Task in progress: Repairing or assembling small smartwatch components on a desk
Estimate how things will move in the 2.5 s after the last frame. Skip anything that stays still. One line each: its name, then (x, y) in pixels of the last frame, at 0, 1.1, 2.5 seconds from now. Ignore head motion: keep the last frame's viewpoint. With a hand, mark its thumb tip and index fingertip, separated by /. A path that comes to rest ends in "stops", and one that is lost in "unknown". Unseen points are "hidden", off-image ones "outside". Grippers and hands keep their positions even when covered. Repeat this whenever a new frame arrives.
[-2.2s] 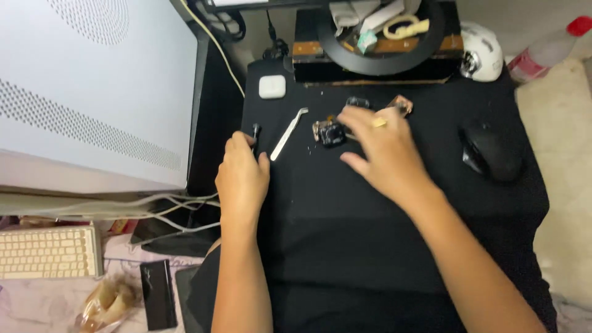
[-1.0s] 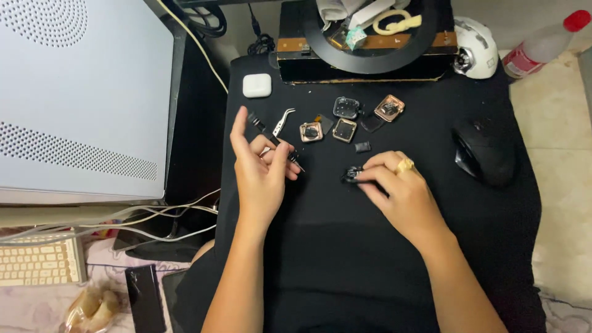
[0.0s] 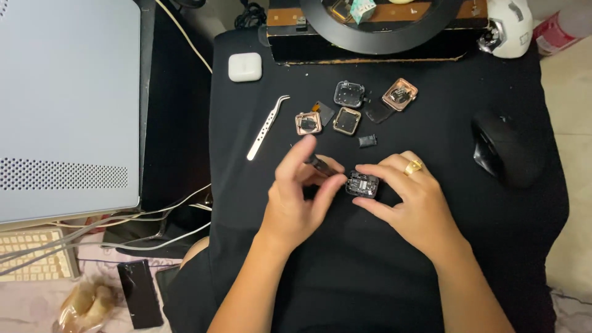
open black smartwatch body with exposed circuitry: (363, 185) (365, 184) (379, 189)
left hand: (341, 174)/(307, 134) (343, 179)/(333, 147) (367, 191)/(382, 181)

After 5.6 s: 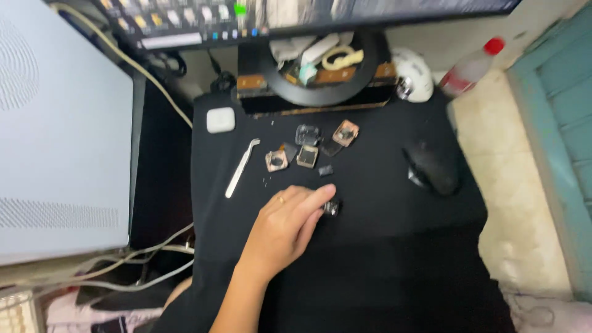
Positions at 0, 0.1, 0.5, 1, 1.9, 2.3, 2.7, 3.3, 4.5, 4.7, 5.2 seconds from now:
black precision screwdriver: hidden hidden hidden (301, 189) (309, 192) (309, 195) (311, 198) stops
left hand: (321, 208)/(334, 186) (319, 209)/(331, 189) (319, 209)/(327, 185) (307, 199)/(290, 161) (314, 201)/(305, 168) (314, 209)/(306, 174) (314, 210)/(309, 177) stops

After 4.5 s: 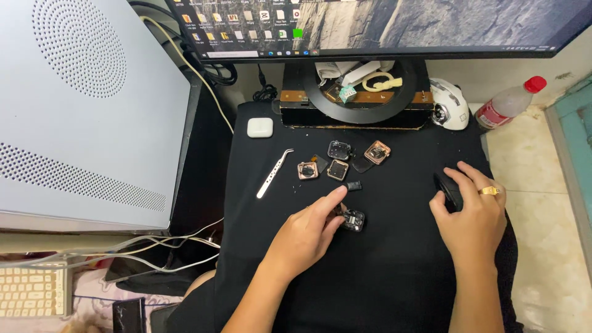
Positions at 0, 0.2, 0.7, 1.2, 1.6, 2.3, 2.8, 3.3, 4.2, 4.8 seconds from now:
black computer mouse: (452, 191) (452, 190) (450, 190) (452, 191) (461, 188) (472, 190) stops
left hand: (339, 220)/(342, 189) (339, 220)/(341, 190) (339, 220)/(342, 190) (340, 220)/(341, 191) (340, 220)/(342, 190) (341, 213)/(343, 181) (337, 211)/(333, 177) (347, 214)/(362, 198) (348, 216)/(358, 193) (348, 216)/(356, 192)
right hand: (447, 193)/(447, 172) (446, 194)/(447, 171) (445, 194)/(445, 172) (446, 193)/(449, 170) (452, 186)/(459, 167) (348, 228)/(353, 195) (349, 222)/(353, 203) stops

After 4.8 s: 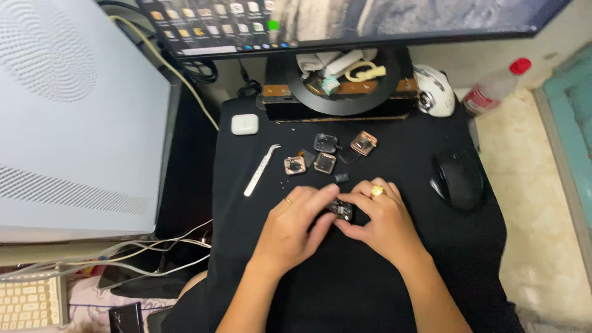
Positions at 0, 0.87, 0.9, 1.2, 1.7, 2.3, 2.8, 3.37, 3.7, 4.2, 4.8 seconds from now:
black precision screwdriver: hidden hidden hidden hidden hidden (326, 201) (326, 202) (327, 203) (321, 199) (312, 193) (310, 192)
left hand: (331, 212)/(338, 187) (329, 212)/(337, 190) (330, 213)/(337, 191) (329, 212)/(336, 191) (329, 211)/(334, 188) (327, 209)/(331, 181) (329, 208)/(333, 180) (330, 210)/(335, 182) (332, 210)/(330, 181) (324, 199)/(302, 165) (323, 198)/(299, 165)

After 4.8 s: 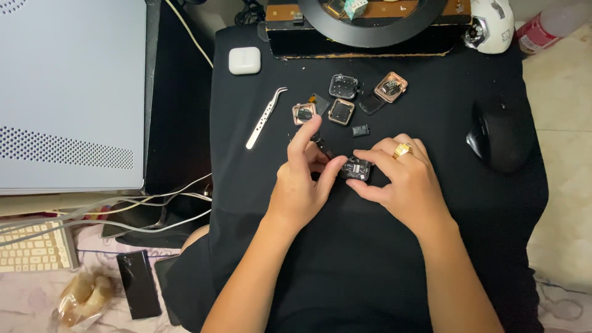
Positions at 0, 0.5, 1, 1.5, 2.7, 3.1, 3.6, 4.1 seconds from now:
black precision screwdriver: (325, 150) (271, 133) (246, 126) (326, 155) hidden hidden hidden hidden
left hand: (340, 157)/(313, 116) (287, 136)/(251, 100) (254, 124)/(245, 116) (334, 164)/(310, 126) (359, 178)/(372, 166) (356, 176)/(370, 157) (358, 177)/(366, 154) (353, 177)/(364, 153)

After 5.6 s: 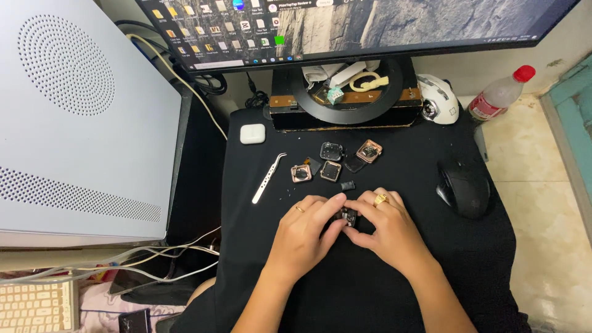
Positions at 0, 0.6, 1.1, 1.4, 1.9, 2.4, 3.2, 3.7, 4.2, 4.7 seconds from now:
black precision screwdriver: hidden hidden hidden hidden (334, 207) (332, 205) (320, 199) (317, 197) stops
left hand: (342, 218)/(341, 196) (343, 219)/(341, 197) (337, 218)/(342, 195) (338, 218)/(339, 193) (337, 217)/(335, 187) (341, 215)/(331, 179) (330, 209)/(307, 174) (326, 206)/(301, 172) stops

